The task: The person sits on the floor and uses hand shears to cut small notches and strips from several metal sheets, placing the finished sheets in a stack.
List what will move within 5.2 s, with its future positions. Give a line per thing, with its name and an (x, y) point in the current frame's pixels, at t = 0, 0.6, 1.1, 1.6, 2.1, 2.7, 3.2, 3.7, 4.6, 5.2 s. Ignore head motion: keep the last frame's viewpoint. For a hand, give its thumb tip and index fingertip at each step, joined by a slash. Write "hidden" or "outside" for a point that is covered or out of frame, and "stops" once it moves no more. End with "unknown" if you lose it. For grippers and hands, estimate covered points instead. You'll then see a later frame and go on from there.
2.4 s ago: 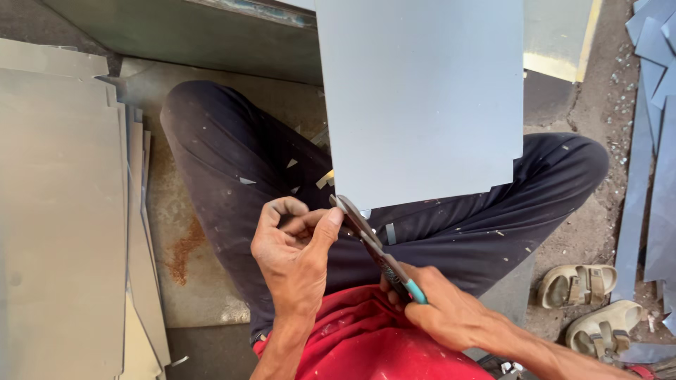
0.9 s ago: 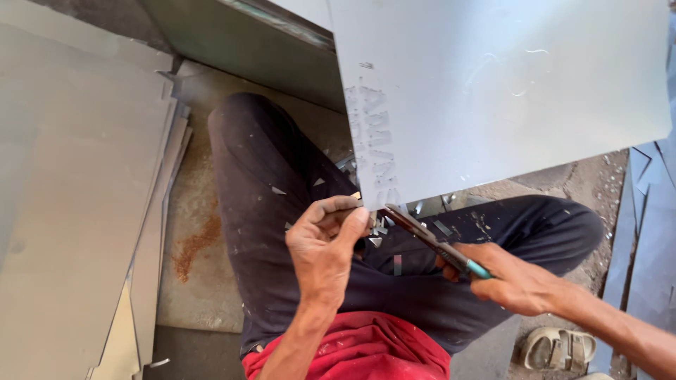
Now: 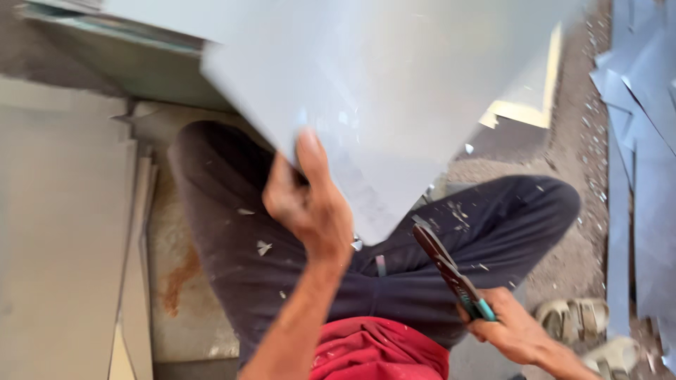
hand shears with teal handles: (452, 274) (416, 269) (419, 275) (473, 297) (461, 283) (463, 268) (423, 300) (389, 269) (381, 260) (457, 286)
pale grey metal sheet with printed lettering: (386, 84) (445, 114) (453, 117) (378, 90) (379, 99) (382, 101) (334, 91) (343, 111) (338, 109) (349, 77)
left hand: (309, 148)/(326, 150) (376, 205)/(378, 198) (401, 202)/(398, 197) (437, 185)/(427, 200) (462, 201)/(457, 191) (468, 200)/(463, 192) (386, 188)/(381, 185) (345, 227)/(341, 224) (341, 240)/(337, 237) (374, 186)/(368, 168)
right hand: (473, 326)/(469, 319) (431, 334)/(411, 315) (422, 332)/(411, 319) (461, 355)/(440, 321) (462, 344)/(440, 317) (462, 320)/(448, 303) (441, 351)/(432, 340) (419, 322)/(381, 282) (404, 303)/(402, 298) (453, 339)/(443, 332)

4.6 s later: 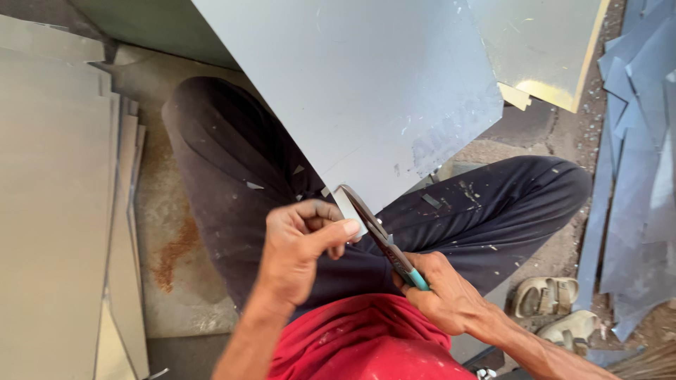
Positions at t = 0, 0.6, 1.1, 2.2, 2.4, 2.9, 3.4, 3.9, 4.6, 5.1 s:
hand shears with teal handles: (386, 243) (457, 270) (474, 247) (461, 250) (455, 246) (456, 278) (450, 259) (418, 242) (348, 260) (300, 231)
pale grey metal sheet with printed lettering: (359, 74) (315, 34) (350, 46) (333, 41) (326, 44) (297, 48) (303, 51) (325, 59) (84, 86) (59, 213)
left hand: (351, 224)/(346, 220) (391, 167)/(384, 144) (511, 191)/(499, 173) (485, 195)/(475, 177) (482, 195)/(472, 179) (426, 205)/(432, 190) (380, 224)/(368, 183) (381, 209)/(337, 172) (133, 187)/(150, 199) (121, 184)/(155, 184)
right hand: (407, 289)/(405, 283) (448, 322)/(438, 314) (460, 300)/(443, 275) (458, 307)/(440, 271) (452, 302)/(441, 284) (463, 327)/(454, 320) (482, 311)/(447, 281) (450, 283)/(440, 273) (381, 301)/(375, 297) (335, 282)/(323, 281)

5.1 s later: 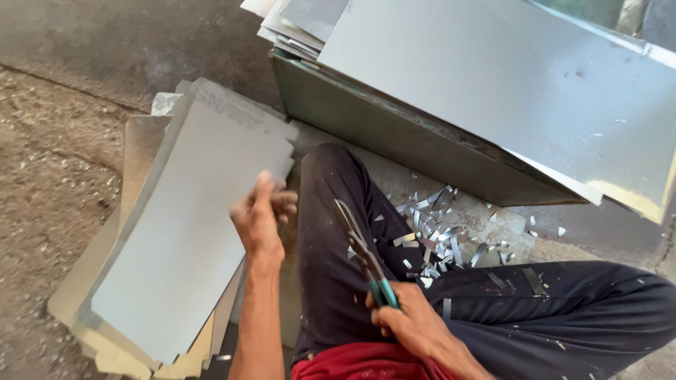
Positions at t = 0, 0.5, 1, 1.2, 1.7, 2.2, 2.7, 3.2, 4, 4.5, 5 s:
hand shears with teal handles: (367, 259) (437, 298) (453, 287) (453, 279) (466, 295) (506, 330) (491, 320) (483, 317) (488, 313) (453, 280) (458, 278)
pale grey metal sheet with a stained corner: (502, 90) (556, 86) (515, 133) (509, 132) (458, 129) (445, 148) (431, 155) (442, 146) (474, 137) stops
left hand: (266, 178)/(283, 186) (381, 140)/(376, 129) (425, 214)/(424, 192) (424, 212)/(424, 193) (396, 179)/(400, 220) (501, 260)/(500, 248) (491, 262)/(494, 259) (453, 251)/(452, 243) (445, 233)/(439, 220) (405, 223)/(392, 188) (406, 223)/(398, 192)
right hand: (382, 313)/(372, 310) (436, 334)/(428, 318) (458, 342)/(439, 317) (456, 327)/(446, 309) (480, 347)/(464, 324) outside/(477, 330) (474, 354)/(468, 346) (481, 358)/(480, 344) (493, 357)/(482, 347) (469, 335)/(444, 307) (476, 322)/(471, 316)

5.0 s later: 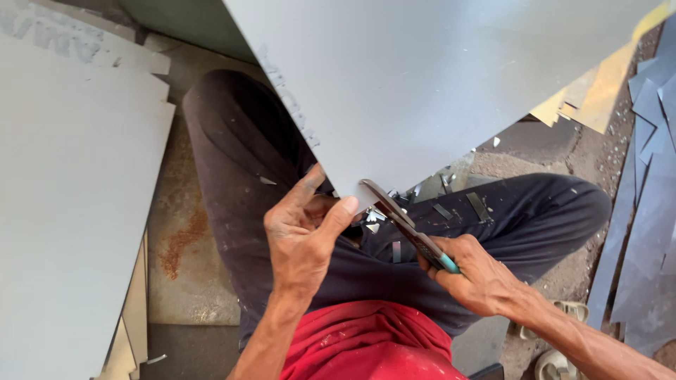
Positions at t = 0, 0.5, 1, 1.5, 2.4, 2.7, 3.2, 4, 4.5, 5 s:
hand shears with teal handles: (412, 232) (434, 254) (443, 273) (477, 272) (447, 274) (438, 267) (406, 284) (417, 262) (409, 253) (400, 240)
pale grey metal sheet with a stained corner: (417, 69) (443, 75) (450, 72) (411, 69) (413, 72) (408, 74) (453, 95) (483, 53) outside (508, 46)
left hand: (352, 201)/(334, 159) (421, 203)/(400, 162) (414, 215)/(416, 165) (437, 196)/(439, 184) (455, 207)/(460, 198) (457, 207)/(460, 198) (349, 221)/(351, 206) (408, 54)/(412, 88) (273, 58)/(280, 53) (334, 193)/(338, 174)
right hand: (437, 276)/(429, 268) (442, 311)/(425, 279) (442, 329)/(434, 322) (459, 330)/(440, 300) (438, 326)/(428, 307) (429, 319)/(421, 306) (436, 345)/(404, 310) (421, 313)/(418, 312) (414, 305)/(414, 306) (442, 289)/(411, 268)

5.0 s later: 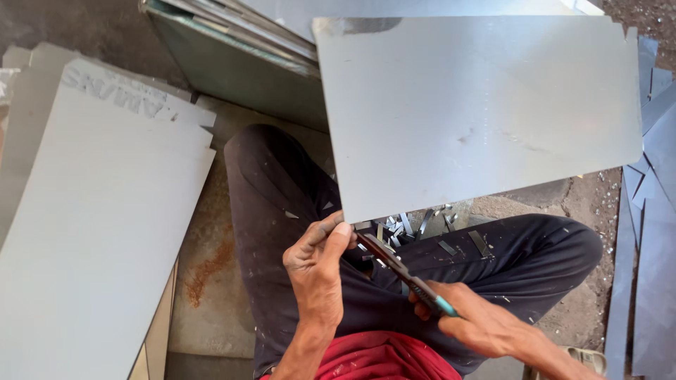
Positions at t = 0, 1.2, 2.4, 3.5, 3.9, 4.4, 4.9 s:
hand shears with teal handles: (407, 277) (446, 312) (455, 307) (458, 313) (440, 313) (426, 293) (444, 323)
pale grey metal sheet with a stained corner: (481, 111) (485, 136) (532, 137) (497, 137) (458, 134) (442, 134) (446, 128)
left hand: (345, 228)/(348, 212) (442, 219)/(439, 216) (408, 179)/(408, 216) (471, 236)/(471, 229) (408, 255)/(391, 218) (409, 257)/(400, 217) (395, 269)/(385, 256)
right hand: (448, 324)/(418, 304) (458, 364)/(451, 365) (468, 358)/(452, 342) (450, 366)/(438, 355) (461, 375)/(436, 348) (445, 345)/(437, 334) (454, 374)/(446, 366)

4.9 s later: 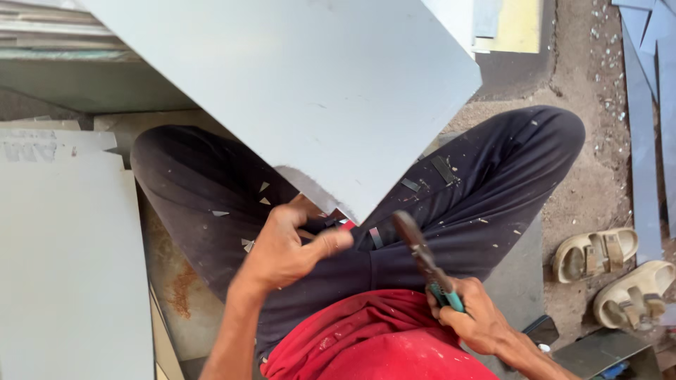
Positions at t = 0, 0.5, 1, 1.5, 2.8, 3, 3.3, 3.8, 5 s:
hand shears with teal handles: (428, 266) (452, 259) (458, 247) (444, 260) (340, 239) (344, 233) (368, 228) (367, 254) (418, 253)
pale grey metal sheet with a stained corner: (306, 79) (467, 75) (505, 78) (394, 36) outside stops
shiny blue-grey metal sheet: (173, 16) (173, 16) (173, 16) (173, 16) (173, 16) (173, 16) outside (346, 39) (282, 101)
left hand: (343, 238)/(335, 226) (465, 189)/(460, 187) (478, 187)/(474, 183) (431, 193)/(419, 191) (111, 246)/(124, 243) (2, 91)/(9, 78) outside (260, 213)/(251, 202) (342, 207)/(351, 212)
right hand: (446, 312)/(439, 306) (443, 313)/(420, 274) (441, 296)/(433, 288) (460, 302)/(457, 295) (361, 286)/(348, 283) (366, 285)/(352, 283) (386, 278)/(367, 269) (402, 302)/(387, 283) (426, 313)/(410, 296)

